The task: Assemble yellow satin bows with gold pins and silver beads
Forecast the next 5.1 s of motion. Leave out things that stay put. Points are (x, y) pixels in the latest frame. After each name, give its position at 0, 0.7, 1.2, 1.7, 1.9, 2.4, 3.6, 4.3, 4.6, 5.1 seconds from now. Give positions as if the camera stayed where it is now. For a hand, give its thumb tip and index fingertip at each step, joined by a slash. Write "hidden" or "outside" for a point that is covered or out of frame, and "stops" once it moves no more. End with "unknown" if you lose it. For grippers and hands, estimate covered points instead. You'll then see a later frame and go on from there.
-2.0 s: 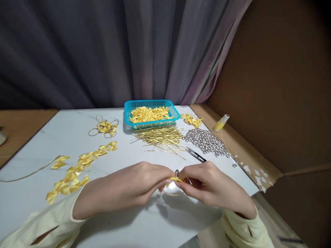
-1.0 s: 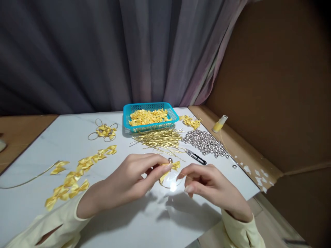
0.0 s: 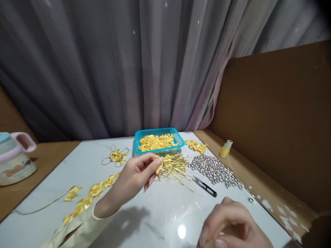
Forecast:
yellow satin bow with silver bead and gold loops: (164, 163) (158, 154) (164, 160) (165, 162) (165, 162) (166, 163) (167, 163) (167, 163) stops
left hand: (163, 160)/(161, 171) (154, 153)/(155, 165) (161, 158)/(161, 169) (162, 160)/(161, 172) (163, 160)/(163, 171) (162, 161)/(161, 174) (163, 161)/(162, 173) (165, 162)/(163, 175) (164, 162)/(163, 175) (162, 167)/(166, 173)
right hand: (212, 246)/(204, 241) (188, 176)/(185, 176) (179, 172)/(178, 183) (180, 174)/(179, 186) (180, 174)/(179, 187) (183, 176)/(180, 188) (184, 175)/(181, 188) (181, 175)/(181, 189) (179, 175)/(182, 188) (177, 175)/(180, 186)

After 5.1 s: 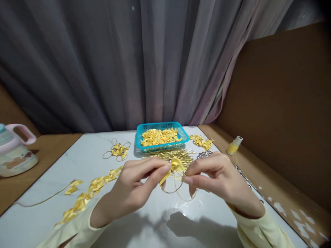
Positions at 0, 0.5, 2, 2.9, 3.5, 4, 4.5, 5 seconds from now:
left hand: (165, 169)/(169, 177) (165, 169)/(169, 179) (169, 162)/(173, 174) (171, 161)/(173, 171) (172, 165)/(172, 173) (176, 164)/(174, 177) (173, 168)/(172, 178) (172, 165)/(168, 179)
right hand: (183, 179)/(187, 193) (184, 178)/(189, 193) (187, 179)/(190, 194) (192, 180)/(193, 196) (195, 181)/(198, 200) (192, 183)/(196, 201) (191, 181)/(194, 199) (189, 181)/(191, 195)

